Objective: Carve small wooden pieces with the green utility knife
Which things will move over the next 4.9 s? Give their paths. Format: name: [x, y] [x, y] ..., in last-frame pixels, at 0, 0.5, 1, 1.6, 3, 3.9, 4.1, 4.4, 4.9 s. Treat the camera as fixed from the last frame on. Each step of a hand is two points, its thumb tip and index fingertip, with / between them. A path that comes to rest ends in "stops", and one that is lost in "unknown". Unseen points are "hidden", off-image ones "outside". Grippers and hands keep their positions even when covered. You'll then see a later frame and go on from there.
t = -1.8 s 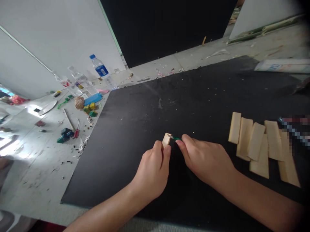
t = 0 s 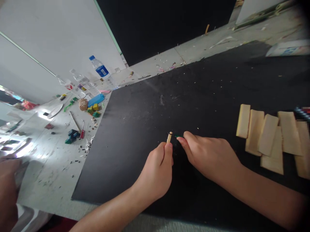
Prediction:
green utility knife: [177, 137] [176, 137] [181, 131] [178, 135] [181, 134] [177, 137] [177, 139] [178, 139] [183, 129]
left hand: [170, 142]/[171, 159] [174, 145]/[173, 164] [168, 140]/[167, 157] [170, 142]/[169, 157] [171, 141]/[169, 157] [172, 143]/[171, 160] [172, 143]/[171, 161] [173, 145]/[173, 163] [169, 139]/[176, 147]
right hand: [180, 139]/[191, 146] [178, 139]/[189, 147] [183, 135]/[193, 144] [180, 139]/[191, 146] [183, 138]/[191, 145] [180, 140]/[192, 148] [180, 141]/[192, 149] [181, 140]/[193, 149] [186, 134]/[195, 143]

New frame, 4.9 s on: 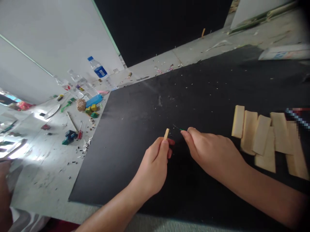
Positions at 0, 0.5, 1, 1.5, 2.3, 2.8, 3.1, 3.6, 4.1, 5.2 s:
small pale wooden block: [167, 134] [168, 135] [167, 140] [162, 134] [162, 133] [160, 133] [163, 135] [166, 136] [162, 135] [165, 135]
green utility knife: [181, 130] [177, 136] [177, 138] [180, 132] [182, 127] [178, 129] [179, 133] [178, 128] [177, 133] [178, 134]
left hand: [167, 139]/[174, 148] [168, 138]/[172, 153] [168, 141]/[169, 161] [162, 136]/[168, 154] [166, 136]/[164, 152] [163, 135]/[161, 152] [166, 137]/[162, 153] [166, 138]/[166, 158] [166, 136]/[163, 152] [168, 137]/[165, 154]
right hand: [183, 134]/[192, 143] [177, 140]/[189, 147] [176, 141]/[190, 148] [182, 137]/[196, 145] [181, 136]/[179, 134] [181, 137]/[194, 148] [180, 140]/[195, 150] [181, 134]/[196, 144] [178, 139]/[196, 150] [178, 139]/[195, 151]

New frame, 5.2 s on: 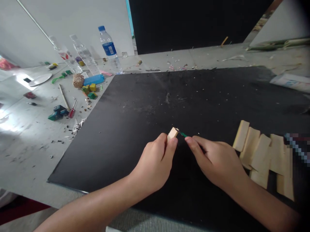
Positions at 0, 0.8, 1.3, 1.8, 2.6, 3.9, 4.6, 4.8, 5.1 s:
small pale wooden block: [172, 133] [168, 136] [169, 137] [168, 135] [170, 135] [167, 131] [172, 133] [168, 135] [187, 153]
green utility knife: [184, 135] [175, 136] [177, 139] [179, 136] [179, 137] [184, 127] [179, 137] [178, 137] [182, 132]
left hand: [176, 136]/[168, 152] [172, 137]/[165, 152] [172, 138]/[166, 150] [172, 138]/[165, 154] [174, 137]/[171, 155] [174, 135]/[166, 155] [173, 135]/[168, 154] [170, 134]/[164, 153] [185, 151]/[179, 171]
right hand: [186, 140]/[196, 155] [180, 141]/[193, 152] [180, 140]/[189, 152] [181, 141]/[191, 148] [180, 140]/[186, 150] [184, 130]/[193, 146] [179, 141]/[189, 153] [178, 141]/[190, 153] [180, 136]/[192, 147]

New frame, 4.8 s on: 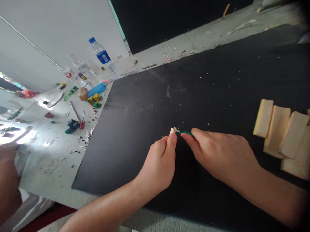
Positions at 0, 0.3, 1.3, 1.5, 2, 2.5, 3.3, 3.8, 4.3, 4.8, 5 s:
small pale wooden block: [172, 131] [196, 149] [176, 134] [174, 133] [175, 134] [173, 133] [173, 131] [182, 137] [178, 131] stops
green utility knife: [185, 133] [188, 126] [186, 134] [185, 134] [184, 133] [183, 132] [184, 133] [184, 128] [189, 125] [185, 133] [184, 133]
left hand: [173, 131]/[172, 151] [192, 147]/[189, 170] [178, 136]/[177, 158] [176, 135]/[174, 155] [177, 132]/[175, 152] [176, 133]/[173, 153] [176, 134]/[175, 153] [183, 139]/[181, 161] [176, 130]/[184, 152] [178, 131]/[180, 152] [176, 131]/[179, 152]
right hand: [184, 137]/[201, 148] [187, 131]/[203, 141] [185, 138]/[202, 147] [184, 136]/[202, 145] [183, 136]/[200, 144] [186, 136]/[198, 142] [184, 137]/[197, 151] [185, 131]/[198, 146] [190, 131]/[201, 146] [187, 135]/[196, 149] [185, 136]/[196, 148]

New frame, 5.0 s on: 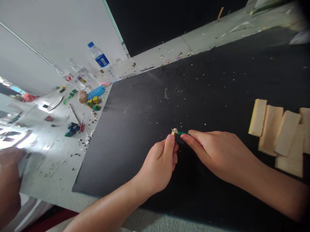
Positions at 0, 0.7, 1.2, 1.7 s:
green utility knife: [181, 133] [190, 122] [184, 133] [187, 125]
right hand: [182, 137]/[194, 148] [189, 127]/[206, 142] [184, 138]/[197, 150] [188, 128]/[204, 144]

